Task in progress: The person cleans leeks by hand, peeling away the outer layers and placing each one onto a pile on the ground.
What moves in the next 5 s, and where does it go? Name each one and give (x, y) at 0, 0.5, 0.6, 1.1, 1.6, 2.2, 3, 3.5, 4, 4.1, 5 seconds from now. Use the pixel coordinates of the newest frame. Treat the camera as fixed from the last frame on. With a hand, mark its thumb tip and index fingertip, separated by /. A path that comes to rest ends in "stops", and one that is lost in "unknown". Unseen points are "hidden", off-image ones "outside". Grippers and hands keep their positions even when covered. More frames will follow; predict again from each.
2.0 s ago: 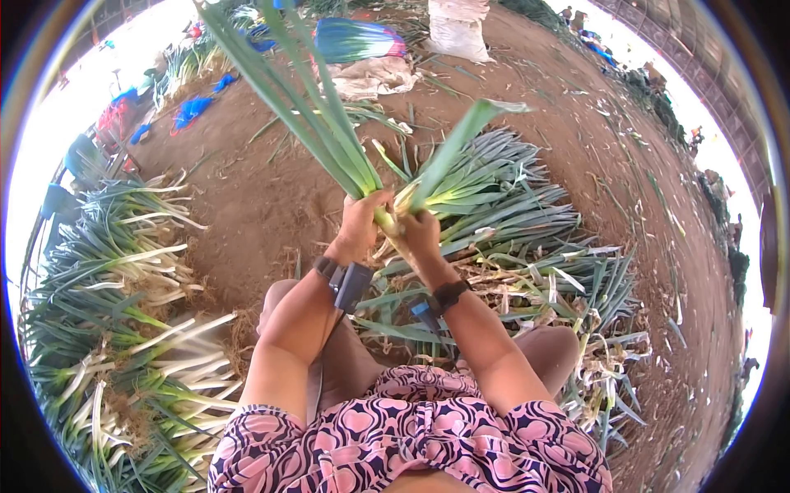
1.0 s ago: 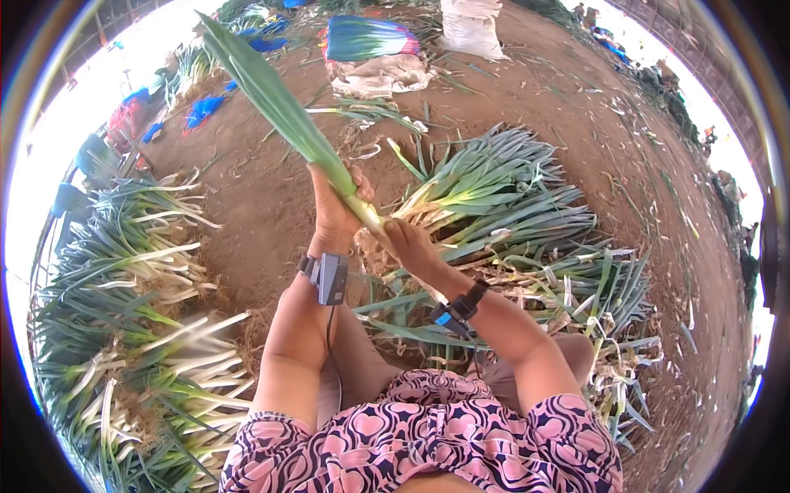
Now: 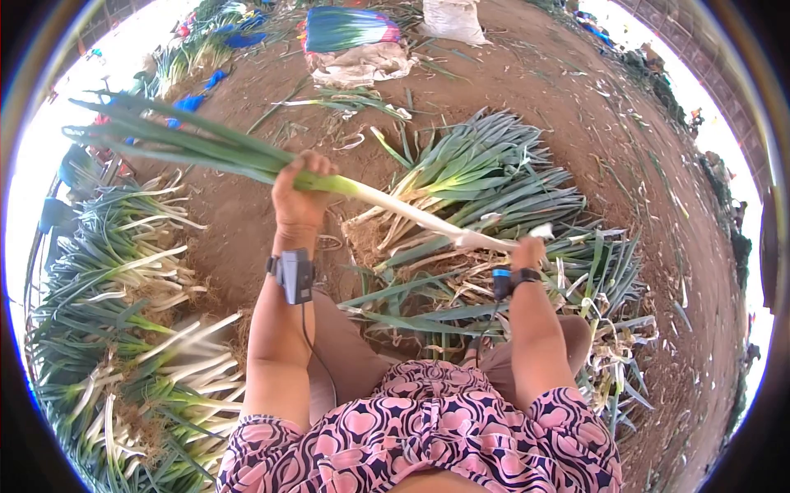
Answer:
leek with green leaves: (302, 180) (298, 175) (297, 175) (304, 183) (293, 190) (274, 190) (305, 177) (336, 181) (320, 180) (302, 180) (87, 398)
left hand: (298, 161)/(298, 148) (267, 152)/(284, 144) (267, 153)/(289, 146) (255, 159)/(300, 166) (240, 172)/(275, 170) (239, 183)/(251, 176) (300, 157)/(305, 161) (342, 170)/(342, 168) (327, 167)/(325, 168) (304, 163)/(301, 163) (89, 384)/(97, 384)
right hand: (520, 244)/(520, 247) (515, 223)/(511, 219) (442, 245)/(438, 241) (443, 228)/(435, 242) (520, 204)/(510, 216) (536, 246)/(545, 230) (437, 271)/(435, 268) (381, 214)/(385, 211) (455, 195)/(450, 201) (496, 203)/(495, 209) (310, 263)/(314, 254)

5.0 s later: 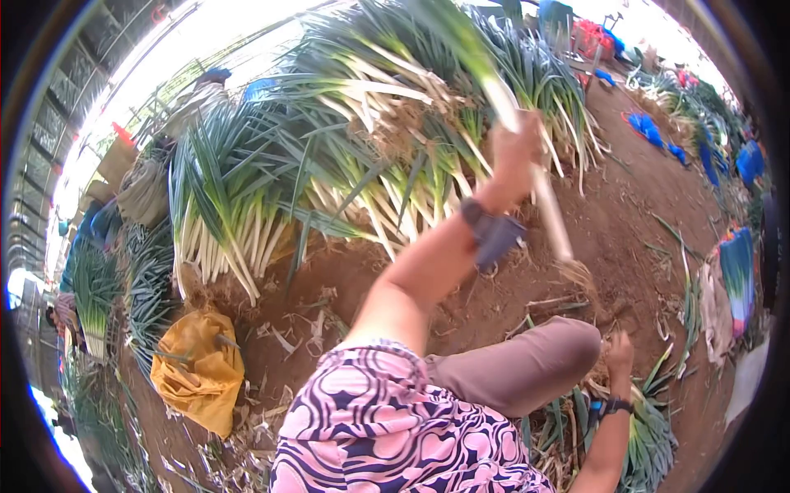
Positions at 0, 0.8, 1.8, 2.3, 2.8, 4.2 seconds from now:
leek with green leaves: (496, 92) (306, 166) hidden hidden hidden hidden
leek with green leaves: hidden hidden (581, 471) outside outside outside
left hand: (538, 113)/(531, 120) (359, 174)/(343, 167) (713, 405)/(726, 406) unknown
right hand: (610, 337)/(614, 338) (596, 414)/(591, 422) (568, 446)/(567, 447) (560, 486)/outside (577, 466)/(579, 466) outside

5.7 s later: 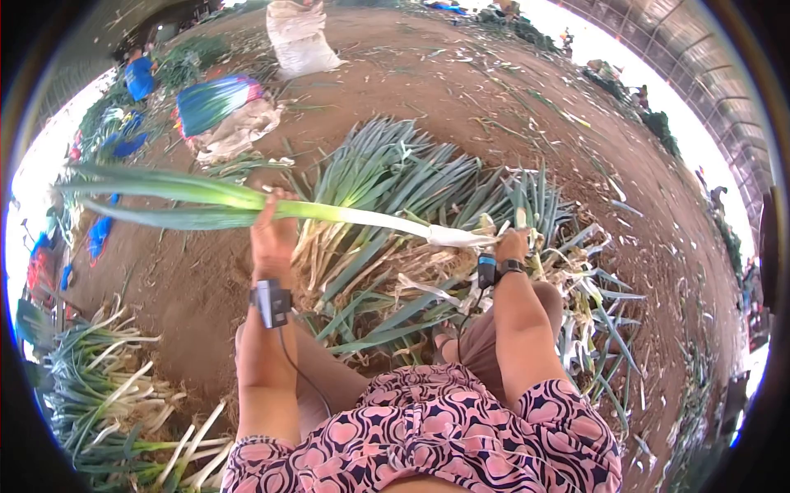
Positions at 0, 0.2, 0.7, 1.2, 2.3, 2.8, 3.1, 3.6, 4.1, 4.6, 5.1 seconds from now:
leek with green leaves: (286, 208) (283, 211) (284, 221) (235, 244) (380, 211) (394, 211) (413, 216) (404, 217) (355, 202) (319, 200) (318, 208)
left hand: (278, 197)/(266, 183) (267, 198)/(256, 186) (263, 207)/(265, 210) (238, 231)/(236, 229) (382, 201)/(373, 191) (377, 214)/(360, 188) (390, 220)/(363, 190) (375, 212)/(359, 193) (322, 185)/(300, 171) (313, 187)/(295, 177) (330, 193)/(316, 182)
right hand: (525, 224)/(512, 225) (547, 233)/(539, 238) (561, 248)/(569, 250) (554, 216)/(555, 214) (410, 219)/(415, 217) (407, 222)/(410, 214) (449, 216)/(455, 213) (441, 236)/(445, 233) (494, 240)/(499, 237) (525, 246)/(526, 241) (579, 249)/(578, 249)

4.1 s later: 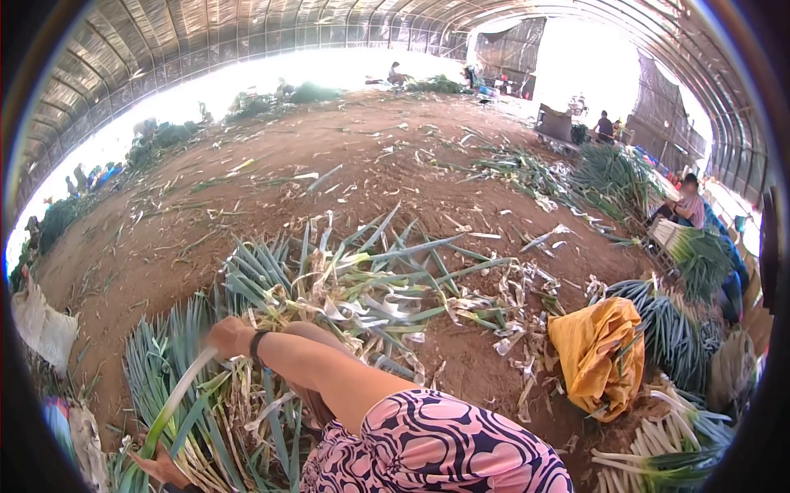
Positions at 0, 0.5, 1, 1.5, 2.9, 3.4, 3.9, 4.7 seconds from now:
leek with green leaves: (157, 429) (155, 447) (156, 455) (156, 448) hidden hidden hidden hidden
left hand: (141, 437)/(126, 443) (141, 445)/(130, 450) (146, 439)/(135, 441) (151, 434)/(143, 432) unknown
right hand: (220, 355)/(222, 348) (232, 336)/(232, 330) (272, 279)/(275, 278) (253, 329)/(248, 323) (243, 472)/(244, 464) (245, 479)/(239, 480) (191, 391)/(195, 384) (289, 281)/(294, 278)

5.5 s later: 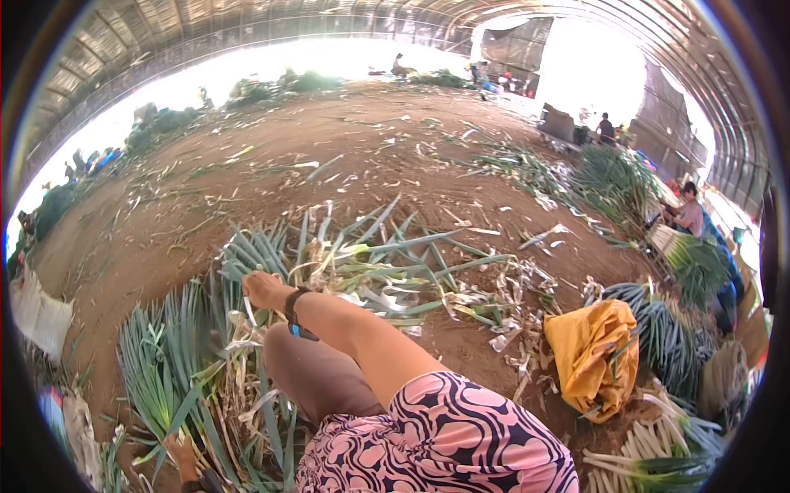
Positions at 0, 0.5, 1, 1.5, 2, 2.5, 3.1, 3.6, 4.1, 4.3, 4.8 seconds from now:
leek with green leaves: hidden hidden (223, 378) (223, 378) (219, 366) (206, 360) (228, 372) (132, 341) (143, 431) (150, 456) (156, 459)
left hand: (185, 437)/(175, 434) (180, 449)/(174, 443) (176, 483)/(167, 482) outside/(175, 489) (186, 482)/(177, 477) (195, 449)/(185, 441) (223, 468)/(219, 465) (225, 490)/(210, 476) (144, 440)/(138, 433) (143, 456)/(140, 450) (152, 460)/(149, 455)
right hand: (252, 293)/(250, 292) (185, 351)/(190, 346) (204, 405)/(213, 408) (223, 398)/(228, 397) (212, 378)/(219, 382) (193, 379)/(202, 380) (224, 381)/(228, 388) (136, 331)/(134, 351) (152, 423)/(151, 424) (163, 448)/(160, 446) (166, 457)/(167, 450)

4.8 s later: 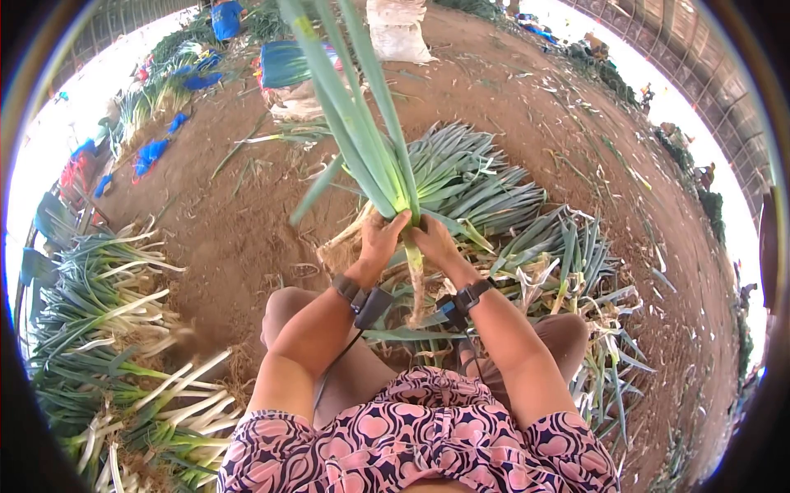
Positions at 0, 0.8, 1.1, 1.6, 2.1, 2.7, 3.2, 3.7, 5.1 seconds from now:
leek with green leaves: (405, 216) (322, 198) (301, 199) (338, 191) (363, 187) (381, 196) (404, 197) (385, 191) (434, 198)
left hand: (405, 213)/(406, 206) (299, 176)/(307, 188) (272, 177)/(279, 192) (322, 165)/(329, 176) (350, 164)/(367, 159) (368, 166)/(366, 174) (389, 162)/(386, 173) (378, 166)/(379, 161) (446, 174)/(460, 162)
right hand: (411, 227)/(416, 225) (528, 254)/(526, 257) (577, 283)/(580, 286) (574, 242)/(571, 244) (436, 237)/(436, 244) (538, 242)/(529, 241) (629, 279)/(622, 273) (578, 255)/(588, 244) (456, 216)/(445, 224)

